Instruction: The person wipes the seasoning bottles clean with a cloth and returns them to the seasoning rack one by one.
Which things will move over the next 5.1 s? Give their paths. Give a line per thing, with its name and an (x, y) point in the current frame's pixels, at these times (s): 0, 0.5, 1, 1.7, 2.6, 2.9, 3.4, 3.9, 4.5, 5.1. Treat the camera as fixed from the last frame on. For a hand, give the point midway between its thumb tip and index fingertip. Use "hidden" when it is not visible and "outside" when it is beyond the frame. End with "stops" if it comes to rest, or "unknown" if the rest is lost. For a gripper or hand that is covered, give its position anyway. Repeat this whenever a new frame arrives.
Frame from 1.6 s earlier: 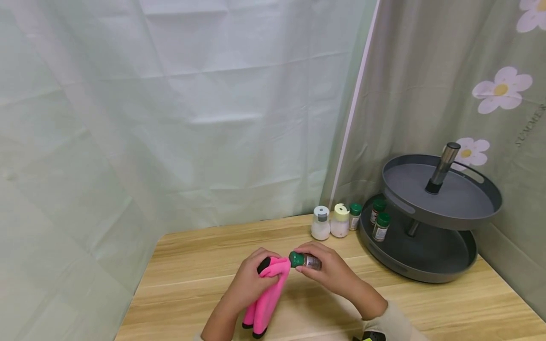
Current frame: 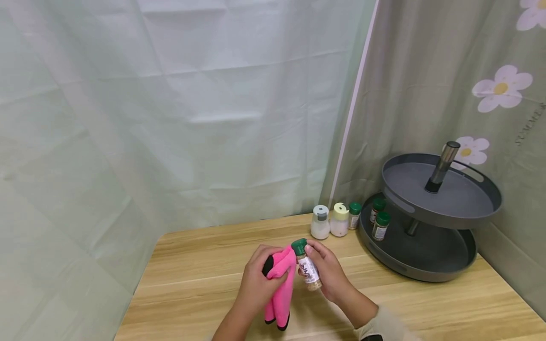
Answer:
pink cloth with black trim: (280, 285) (297, 296) (286, 288) (295, 296) (283, 285) (294, 295) (286, 288) (288, 289) (290, 292) (286, 290)
green-capped spice bottle: (306, 264) (317, 256) (308, 264) (314, 258) (305, 265) (314, 258) (305, 264) stops
left hand: (279, 262) (302, 281) (285, 266) (300, 281) (281, 263) (295, 277) (285, 266) (287, 268) (290, 271) (287, 268)
right hand: (293, 246) (305, 238) (295, 249) (300, 244) (292, 249) (302, 244) (293, 249) stops

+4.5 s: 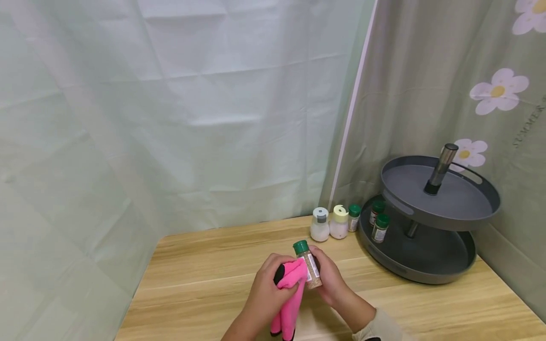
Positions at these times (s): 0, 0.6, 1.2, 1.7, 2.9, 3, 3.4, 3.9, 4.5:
pink cloth with black trim: (290, 294) (286, 291) (291, 295) (280, 287) (284, 290) (289, 293) (295, 300) (281, 288) (297, 299)
left hand: (290, 273) (286, 270) (291, 274) (279, 264) (283, 267) (288, 271) (298, 282) (279, 263) (299, 280)

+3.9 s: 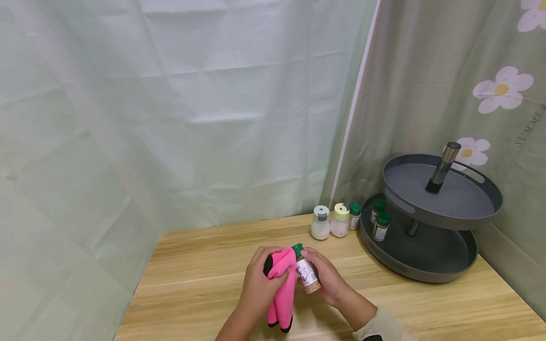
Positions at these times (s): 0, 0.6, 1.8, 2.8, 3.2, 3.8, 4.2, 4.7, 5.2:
pink cloth with black trim: (282, 286) (298, 297) (289, 282) (288, 289) (284, 286) (288, 293) (284, 289) (290, 296) (285, 288)
green-capped spice bottle: (305, 269) (313, 257) (309, 242) stops
left hand: (280, 261) (300, 278) (271, 251) (277, 256) (272, 254) (282, 261) (276, 258) (286, 265) (275, 257)
right hand: (290, 253) (301, 242) stops

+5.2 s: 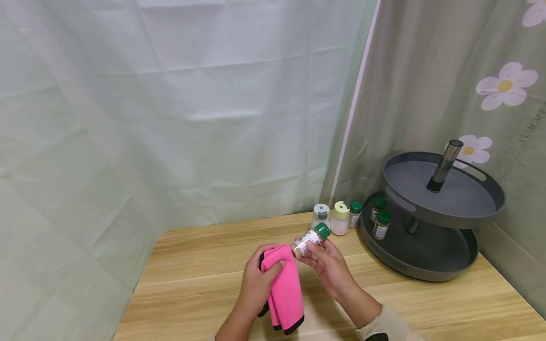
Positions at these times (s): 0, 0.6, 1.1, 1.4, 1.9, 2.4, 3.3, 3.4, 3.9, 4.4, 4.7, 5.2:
pink cloth with black trim: (284, 287) (286, 291) (281, 286) (275, 285) (268, 284) (269, 284) (269, 283) (269, 283) (269, 283) (269, 284) (270, 284) hidden
green-capped spice bottle: (311, 241) (310, 240) (314, 239) (329, 233) (360, 227) (384, 229) (397, 236) (396, 238) (396, 240) (390, 236) (387, 232) (385, 234)
left hand: (275, 256) (279, 258) (271, 254) (264, 251) (258, 250) stops
right hand: (299, 239) (299, 239) (304, 236) (321, 228) (351, 222) (374, 223) (388, 237) (388, 239) (387, 241) (382, 235) (380, 231) unknown

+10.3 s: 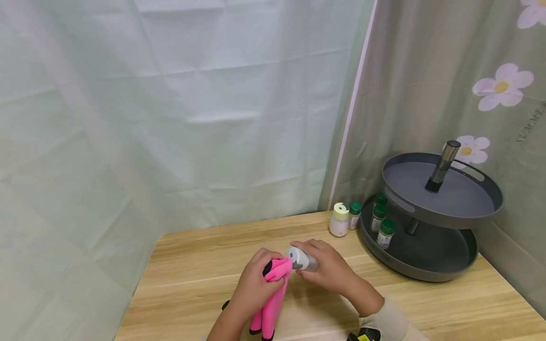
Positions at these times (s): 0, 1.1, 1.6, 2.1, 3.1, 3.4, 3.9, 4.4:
pink cloth with black trim: (271, 295) (269, 290) (274, 296) (270, 291) (274, 296) (270, 290) (275, 285) (287, 294)
white shaker with gray lid: (304, 260) (302, 266) (304, 266) (300, 272) (303, 270) (301, 269) (302, 269) (312, 257)
left hand: (276, 270) (270, 263) (278, 272) (271, 264) (278, 271) (270, 263) (271, 258) (290, 277)
right hand: (285, 259) (283, 264) (284, 264) (281, 270) (282, 268) (281, 268) (286, 249) (299, 238)

